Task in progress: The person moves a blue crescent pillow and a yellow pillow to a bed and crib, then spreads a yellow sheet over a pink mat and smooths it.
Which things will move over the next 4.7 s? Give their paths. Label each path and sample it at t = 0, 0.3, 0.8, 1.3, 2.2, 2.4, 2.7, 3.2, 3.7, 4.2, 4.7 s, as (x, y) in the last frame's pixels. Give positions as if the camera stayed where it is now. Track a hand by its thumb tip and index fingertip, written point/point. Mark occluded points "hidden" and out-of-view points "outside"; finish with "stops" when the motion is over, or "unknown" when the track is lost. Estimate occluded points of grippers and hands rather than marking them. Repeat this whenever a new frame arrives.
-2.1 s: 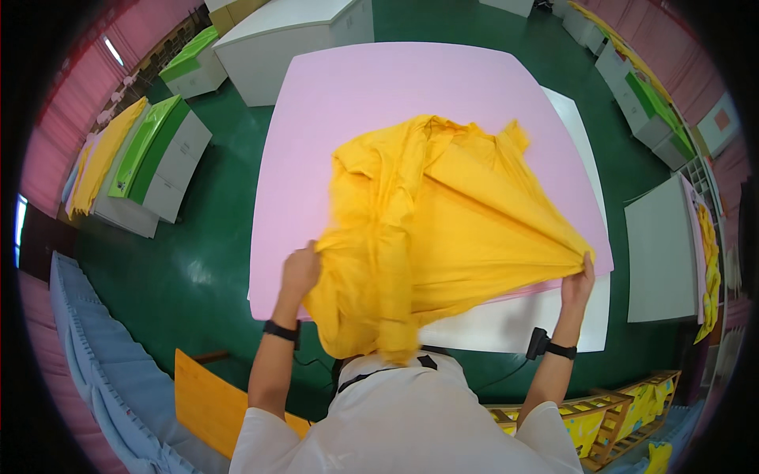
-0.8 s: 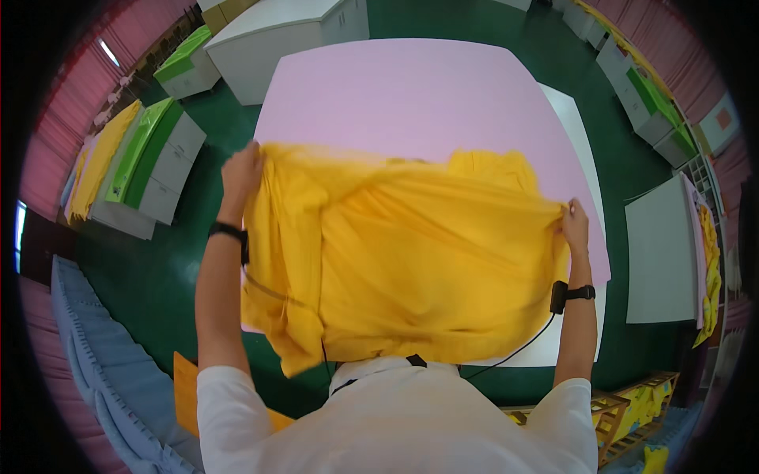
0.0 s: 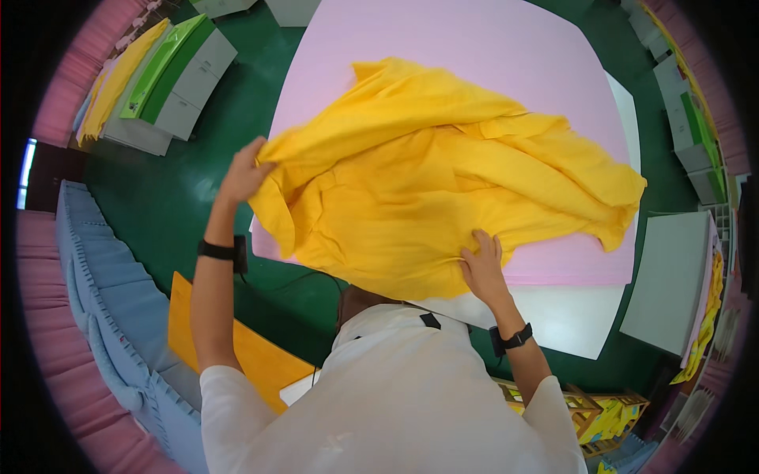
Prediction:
yellow ruffled sheet: (433, 178) (412, 174) (413, 145) (406, 143) (402, 108) (404, 106) (385, 79) (400, 55) (403, 84) (406, 80) (385, 62)
left hand: (273, 158)/(270, 142) (256, 105)/(256, 92) (305, 33)/(306, 16) (248, 45)/(249, 38) (244, 3)/outside outside outside outside outside (359, 4)/(366, 5) outside
right hand: (460, 262)/(464, 249) (482, 274)/(486, 272) (349, 267)/(369, 247) (331, 252)/(341, 245) (357, 258)/(365, 259) (357, 265)/(364, 265) (351, 273)/(359, 276) (360, 109)/(377, 110) (283, 123)/(286, 131) (359, 40)/(370, 36) (263, 93)/(277, 89)

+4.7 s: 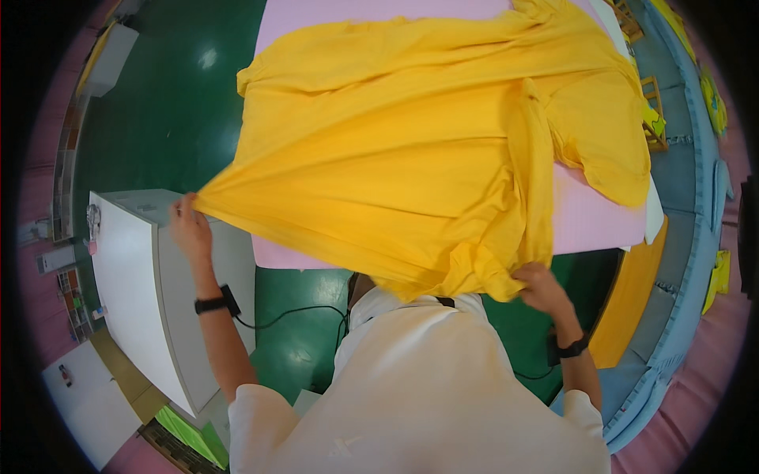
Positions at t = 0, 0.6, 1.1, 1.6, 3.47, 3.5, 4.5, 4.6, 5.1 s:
yellow ruffled sheet: (439, 148) (436, 145) (418, 144) (437, 152) (483, 152) (491, 150) (521, 139) (522, 133) (538, 133)
left hand: (194, 208)/(193, 192) (347, 243)/(335, 251) (209, 211)/(205, 210) (214, 194)/(201, 190) (440, 206)/(442, 187) (459, 206)/(462, 186) (618, 173)/(607, 165) (611, 166)/(603, 162) (630, 160)/(626, 160)
right hand: (526, 286)/(514, 273) (522, 147)/(538, 137) (565, 228)/(563, 212) (529, 264)/(532, 275) (611, 254)/(621, 259) (613, 251)/(625, 254) (630, 240)/(626, 232) (626, 241)/(621, 236) (638, 230)/(634, 227)

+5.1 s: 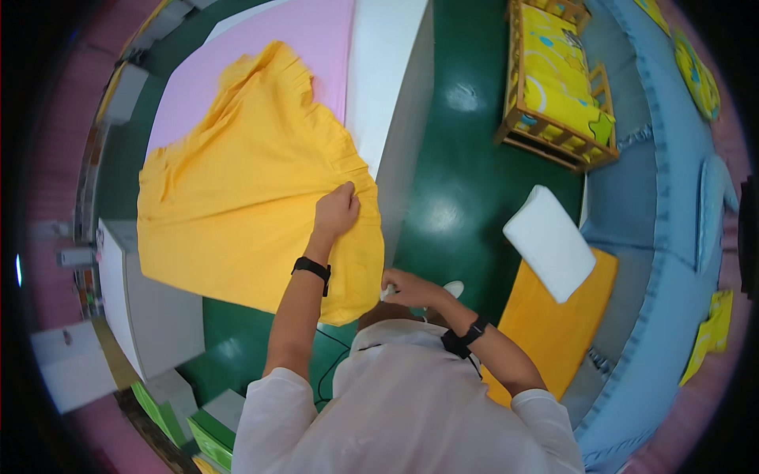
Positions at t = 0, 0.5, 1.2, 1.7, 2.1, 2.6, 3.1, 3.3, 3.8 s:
yellow ruffled sheet: (267, 190) (247, 188) (249, 170) (263, 162) (285, 136) (287, 122) (283, 139) (299, 126) (320, 117)
pink mat: (255, 41) (255, 41) (255, 41) (255, 41) (296, 1) outside outside stops
left hand: (358, 193)/(350, 195) (312, 103)/(297, 107) (306, 97)/(295, 100) (331, 73)/(329, 78) (349, 63)/(353, 64) (351, 50)/(340, 59) (361, 32)/(358, 38) (400, 17)/(398, 22) (430, 3)/(428, 11)
right hand: (386, 291)/(386, 286) (467, 192)/(465, 194) (490, 32)/(492, 35) outside outside outside/(373, 3) (394, 8)/outside (399, 10)/(402, 4) (373, 5)/(379, 4)

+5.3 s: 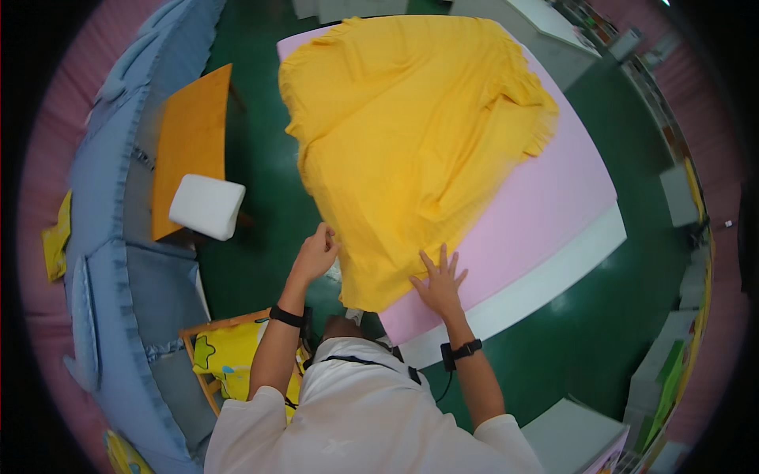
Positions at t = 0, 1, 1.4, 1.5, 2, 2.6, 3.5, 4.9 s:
yellow ruffled sheet: (403, 136) (409, 153) (407, 149) (405, 144) (410, 150) (406, 147) (426, 154) (426, 154)
left hand: (334, 236)/(328, 232) (300, 78)/(292, 78) (267, 45)/(265, 51) (256, 32)/(255, 37) (284, 48)/(285, 48) (281, 38)/(275, 42) (310, 45)/(311, 46) (482, 40)/(487, 40)
right hand: (412, 277)/(424, 250) (437, 275)/(449, 273) (436, 281)/(455, 272) (438, 288)/(458, 279) (389, 226)/(409, 240) (373, 210)/(384, 224) (300, 49)/(311, 48) (430, 15)/(428, 18)

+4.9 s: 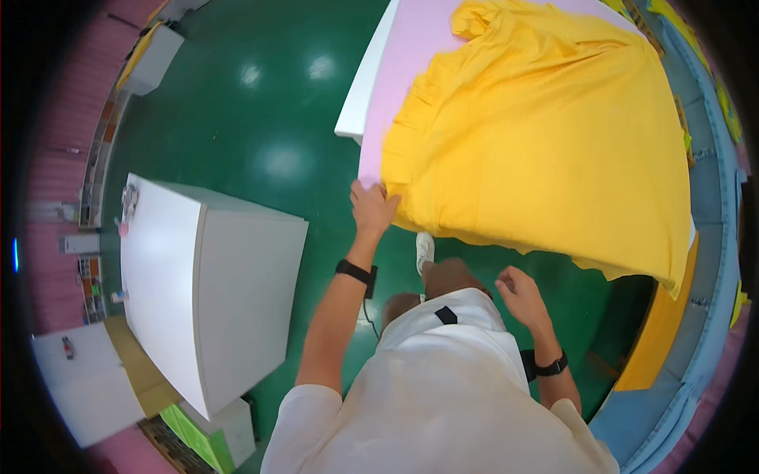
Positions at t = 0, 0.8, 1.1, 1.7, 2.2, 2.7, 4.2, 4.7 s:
yellow ruffled sheet: (540, 142) (550, 159) (542, 178) (498, 176) (495, 178) (500, 177) (494, 118) (503, 145)
left hand: (395, 194)/(380, 193) (353, 177)/(367, 173) (386, 132)/(381, 115) (381, 97)/(387, 99) (351, 101)/(349, 97) (412, 82)/(414, 87) outside outside
right hand: (499, 281)/(503, 278) (363, 197)/(376, 195) (369, 206)/(375, 201) (354, 180)/(361, 181) (367, 217)/(377, 235) (368, 228)/(373, 228) (375, 175)/(368, 195) (404, 27)/(412, 27)

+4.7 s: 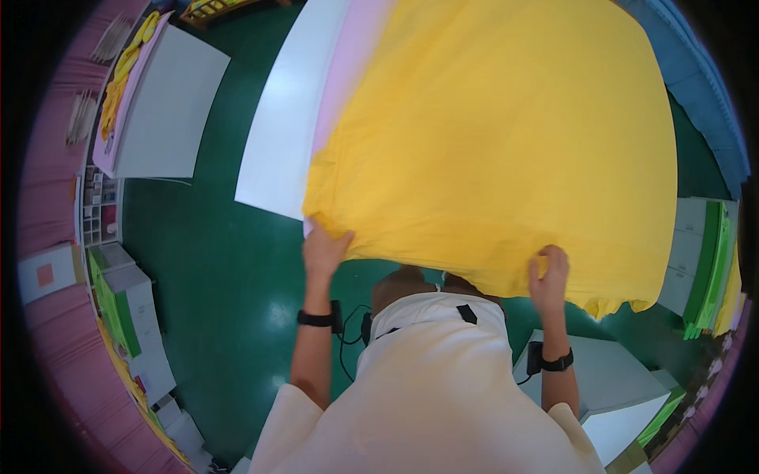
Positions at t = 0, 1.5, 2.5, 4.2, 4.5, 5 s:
yellow ruffled sheet: (498, 142) (486, 158) (521, 168) (404, 102) (401, 109) (381, 102)
pink mat: (346, 65) (346, 65) (393, 133) (218, 183) stops
left hand: (345, 226)/(321, 219) (328, 277)/(325, 266) (375, 121)/(369, 117) (236, 209)/(242, 196) (231, 195)/(238, 192) (230, 167)/(232, 162)
right hand: (535, 259)/(544, 251) (362, 224)/(379, 210) (441, 332)/(481, 321) (516, 270)/(519, 257) (516, 276)/(520, 268) (525, 260)/(521, 245)

